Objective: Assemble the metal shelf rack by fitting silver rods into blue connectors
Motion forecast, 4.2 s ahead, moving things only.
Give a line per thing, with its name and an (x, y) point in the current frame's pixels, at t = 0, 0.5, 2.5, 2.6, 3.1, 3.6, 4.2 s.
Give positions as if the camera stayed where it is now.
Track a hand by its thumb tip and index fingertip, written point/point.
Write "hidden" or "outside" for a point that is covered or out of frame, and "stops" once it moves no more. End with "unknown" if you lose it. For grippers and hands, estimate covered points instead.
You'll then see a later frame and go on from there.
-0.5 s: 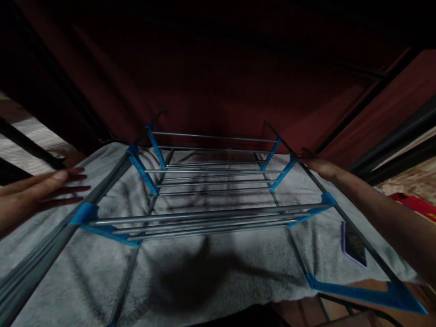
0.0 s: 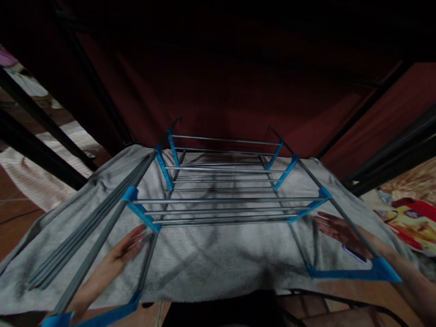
left hand: (144, 244)/(144, 229) (161, 236)/(158, 232) (161, 234)/(159, 229) (162, 234)/(159, 229) (163, 233)/(158, 231) (163, 235)/(159, 235) (151, 213)/(151, 206)

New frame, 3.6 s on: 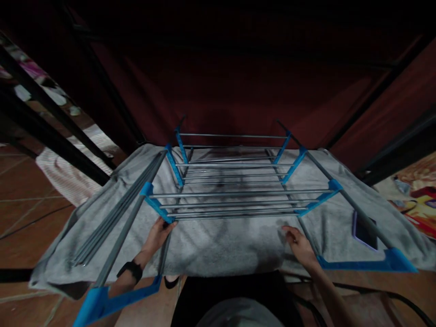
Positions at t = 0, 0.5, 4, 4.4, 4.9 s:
left hand: (178, 222)/(174, 223) (167, 203)/(165, 198) (170, 208)/(172, 198) (166, 197)/(169, 187) unknown
right hand: (284, 234)/(280, 230) (294, 208)/(292, 199) unknown

